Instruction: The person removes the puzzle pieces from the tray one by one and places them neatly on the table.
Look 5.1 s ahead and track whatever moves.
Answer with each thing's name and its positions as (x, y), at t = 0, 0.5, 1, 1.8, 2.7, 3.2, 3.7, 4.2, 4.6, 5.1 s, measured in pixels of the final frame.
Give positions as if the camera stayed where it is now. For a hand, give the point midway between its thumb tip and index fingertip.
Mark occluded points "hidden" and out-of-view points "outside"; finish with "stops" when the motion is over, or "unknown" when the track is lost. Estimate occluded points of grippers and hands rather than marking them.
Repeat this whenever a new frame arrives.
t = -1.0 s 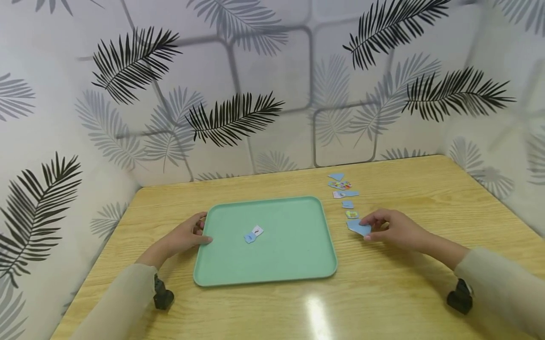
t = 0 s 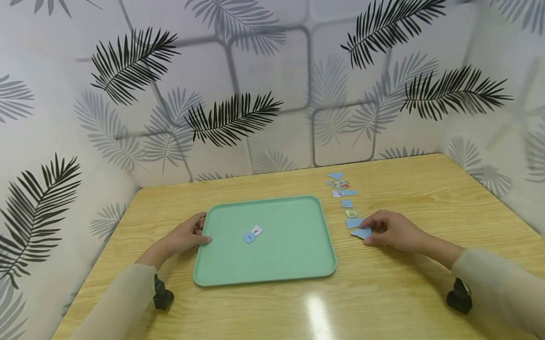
right hand: (356, 229) (356, 229) (357, 229) (356, 228) (319, 214) (286, 220) (262, 224) (257, 224) stops

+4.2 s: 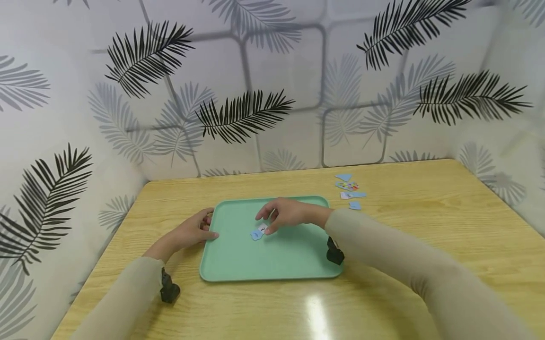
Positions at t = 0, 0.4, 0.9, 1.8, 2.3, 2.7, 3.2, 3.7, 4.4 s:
blue and white puzzle piece: (260, 232) (260, 232) (260, 232) (259, 232) (260, 231) (264, 229) (281, 225) (308, 219) (348, 228)
right hand: (264, 223) (263, 225) (262, 226) (264, 228) (264, 225) (267, 224) (282, 221) (306, 217) (342, 224)

